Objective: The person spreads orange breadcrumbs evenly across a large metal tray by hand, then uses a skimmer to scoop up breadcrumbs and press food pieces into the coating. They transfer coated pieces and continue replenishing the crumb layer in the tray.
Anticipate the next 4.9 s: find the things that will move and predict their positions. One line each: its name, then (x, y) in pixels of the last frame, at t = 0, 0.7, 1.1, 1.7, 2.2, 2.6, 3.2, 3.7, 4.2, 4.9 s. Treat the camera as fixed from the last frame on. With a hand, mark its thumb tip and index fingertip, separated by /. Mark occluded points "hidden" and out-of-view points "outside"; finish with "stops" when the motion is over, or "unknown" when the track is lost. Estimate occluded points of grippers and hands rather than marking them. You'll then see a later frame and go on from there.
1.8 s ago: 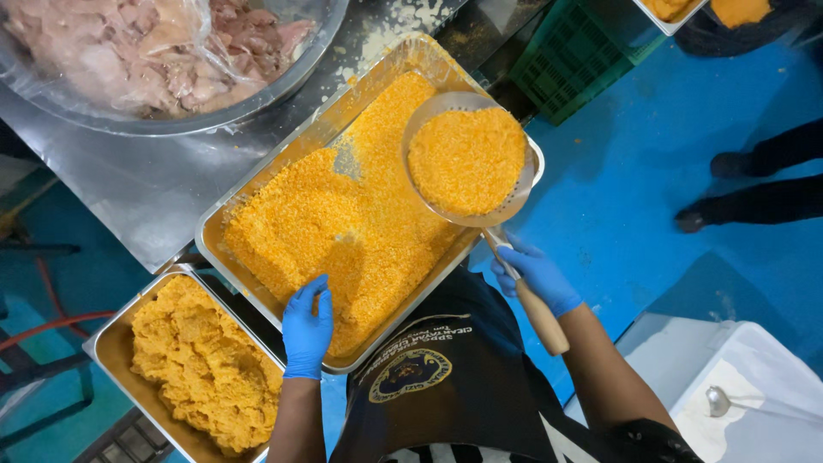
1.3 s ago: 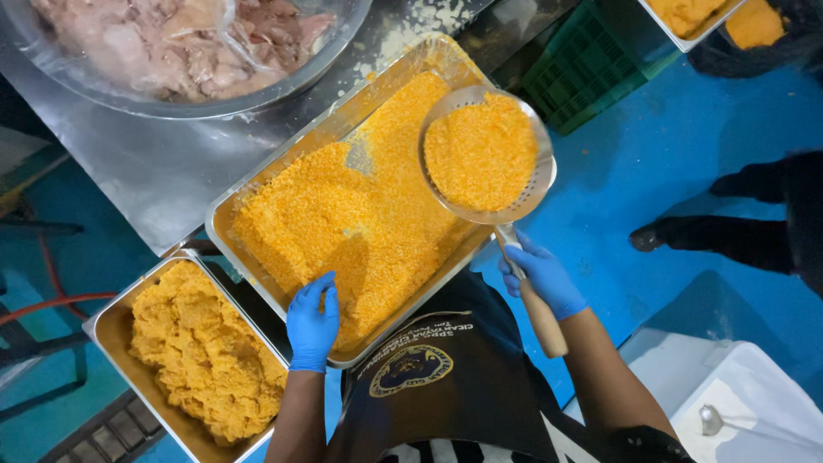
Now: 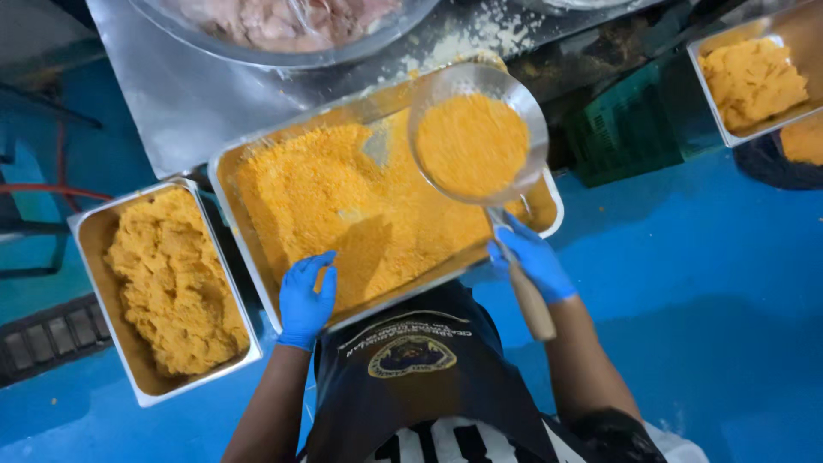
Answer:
perforated metal skimmer with wooden handle: (482, 157) (485, 160) (488, 153) (480, 135) (495, 165) (486, 167) (495, 177) (496, 181) (503, 186) (475, 131)
left hand: (329, 274)/(328, 260) (345, 279)/(330, 259) (348, 277)/(333, 258) (350, 274)/(333, 256) (347, 276)/(332, 259) (345, 280)/(330, 263) (345, 277)/(330, 262) (348, 279)/(329, 262) (354, 277)/(336, 261) (353, 273)/(335, 259)
right hand: (501, 241)/(496, 230) (515, 226)/(506, 211) (520, 221)/(511, 207) (519, 212)/(510, 198) (527, 234)/(519, 214) (523, 259)/(515, 231) (528, 270)/(520, 237) (534, 264)/(522, 247) (536, 260)/(524, 241) (516, 216)/(507, 204)

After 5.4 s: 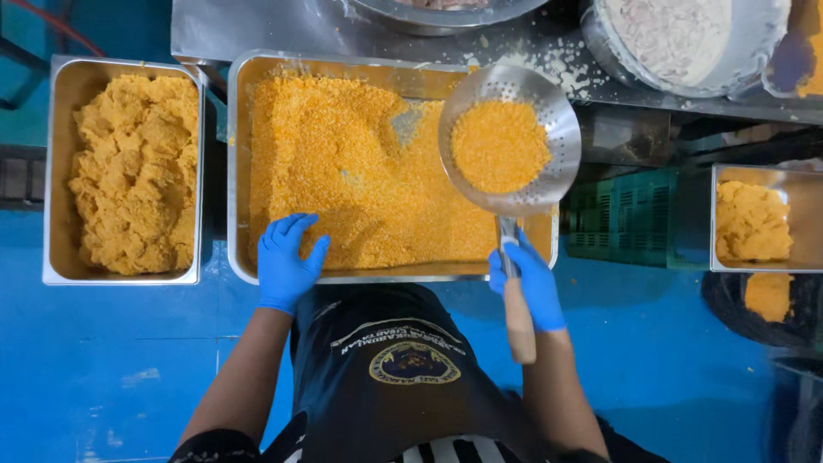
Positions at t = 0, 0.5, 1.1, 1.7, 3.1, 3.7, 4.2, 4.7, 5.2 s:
perforated metal skimmer with wooden handle: (509, 159) (507, 171) (501, 173) (490, 192) (497, 217) (493, 228) (488, 223) (501, 226) (502, 233)
right hand: (508, 235)/(501, 221) (513, 250)/(507, 232) (500, 247)/(497, 224) (496, 269)/(495, 249) (500, 302)/(500, 274) (494, 318)/(492, 288) (488, 313)/(486, 282) (498, 316)/(496, 288) (501, 319)/(499, 292)

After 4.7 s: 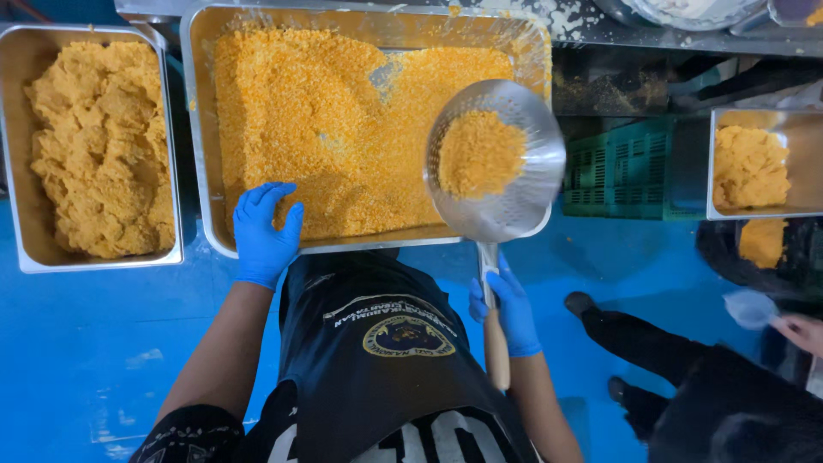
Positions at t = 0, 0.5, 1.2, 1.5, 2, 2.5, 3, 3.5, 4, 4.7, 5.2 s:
perforated metal skimmer with wooden handle: (494, 183) (495, 191) (485, 156) (480, 147) (485, 153) (502, 138) (482, 126) (464, 170) (471, 148) (474, 137) (463, 180)
left hand: (301, 209)/(292, 189) (301, 210)/(292, 191) (297, 213)/(290, 193) (297, 212)/(288, 192) (297, 211)/(288, 192) (296, 211)/(287, 191) (287, 204)/(293, 192) (275, 194)/(279, 170) (272, 199)/(285, 176) (288, 204)/(302, 189) (314, 227)/(331, 214)
right hand: (493, 276)/(490, 248) (497, 279)/(494, 252) (481, 245)/(484, 219) (484, 242)/(483, 220) (487, 234)/(485, 211) (499, 232)/(500, 208) (486, 229)/(482, 207) (445, 241)/(464, 211) (432, 245)/(445, 214) (432, 241)/(450, 205) (435, 254)/(454, 218)

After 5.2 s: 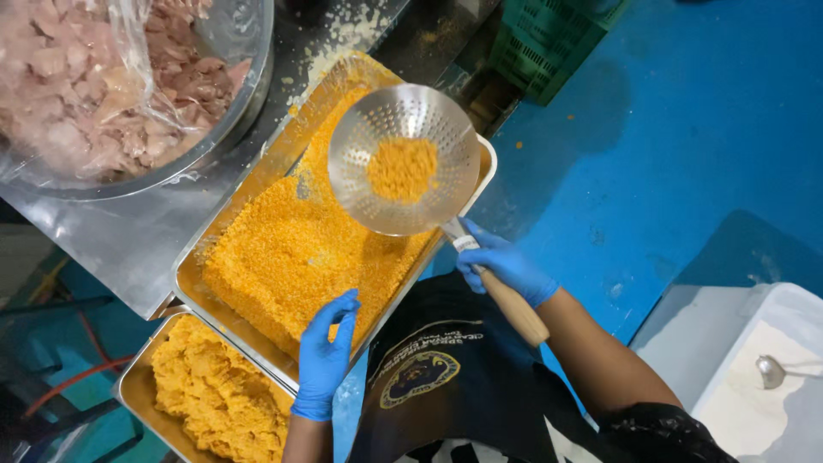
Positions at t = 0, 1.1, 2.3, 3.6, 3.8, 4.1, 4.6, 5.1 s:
perforated metal skimmer with wooden handle: (415, 177) (704, 62) outside (679, 113) (621, 142) (511, 165) (363, 145) (310, 220)
left hand: (357, 310)/(359, 290) (648, 100)/(658, 87) (656, 21)/(653, 35) (705, 220)/(692, 217) (691, 237)/(676, 232) (637, 248)/(623, 242) (496, 271)/(484, 267) (368, 303)/(360, 295)
right hand: (450, 242)/(441, 205) (692, 166)/(676, 167) outside (703, 91)/(692, 108) (677, 110)/(654, 127) (582, 142)/(567, 150) (434, 116)/(431, 126) (391, 184)/(385, 187)

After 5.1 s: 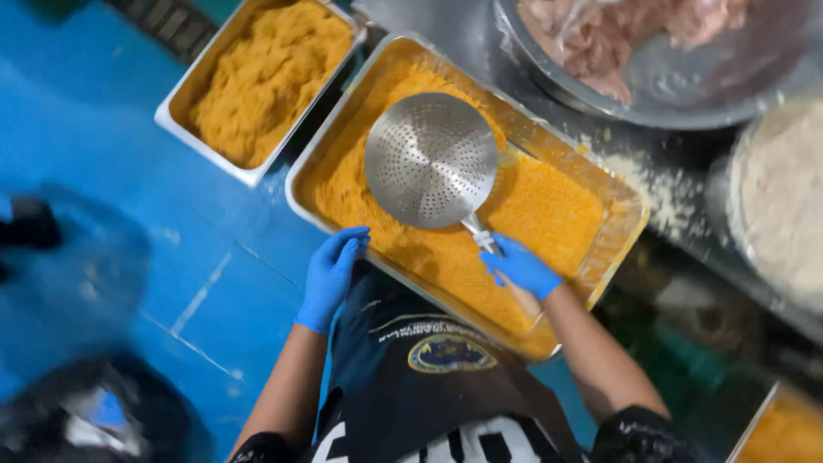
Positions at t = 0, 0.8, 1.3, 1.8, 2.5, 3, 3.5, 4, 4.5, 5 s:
left hand: (357, 245)/(365, 235) (348, 209)/(351, 186) (340, 197)/(348, 197) (346, 171)/(354, 159) (345, 215)/(352, 185) (345, 198)/(348, 189) (352, 151)/(359, 136) (348, 203)/(367, 184) (340, 216)/(344, 183) (360, 180)/(371, 168)
right hand: (483, 256)/(479, 247) (390, 275)/(396, 255) (343, 244)/(359, 222) (408, 211)/(410, 204) (388, 245)/(395, 238) (358, 215)/(356, 202) (407, 195)/(405, 195) (355, 241)/(364, 218) (365, 211)/(370, 207) (395, 188)/(382, 177)

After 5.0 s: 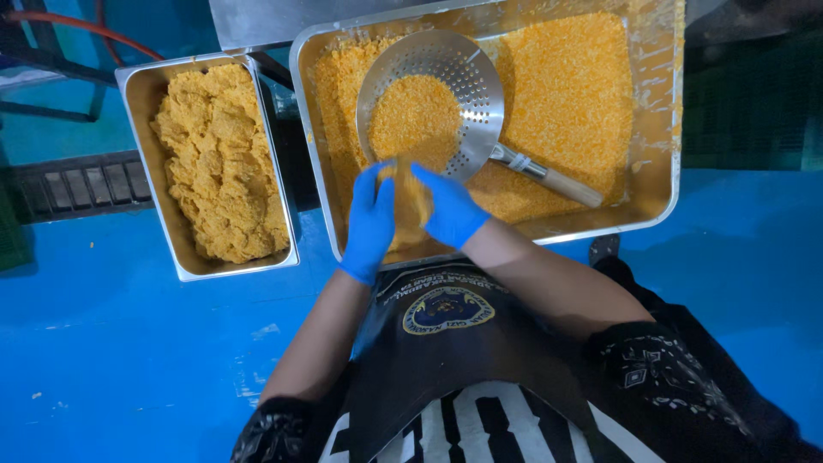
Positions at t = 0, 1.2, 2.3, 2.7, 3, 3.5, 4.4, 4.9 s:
left hand: (389, 185)/(385, 166) (394, 223)/(381, 194) (384, 189)/(371, 157) (384, 226)/(386, 211) (399, 223)/(377, 193) (381, 197)/(371, 181) (379, 197)/(382, 177) (362, 191)/(354, 176)
right hand: (419, 163)/(398, 162) (418, 215)/(415, 194) (439, 233)/(435, 191) (408, 227)/(398, 209) (418, 213)/(414, 194) (407, 181)/(386, 181) (533, 184)/(543, 168) (504, 223)/(501, 214)

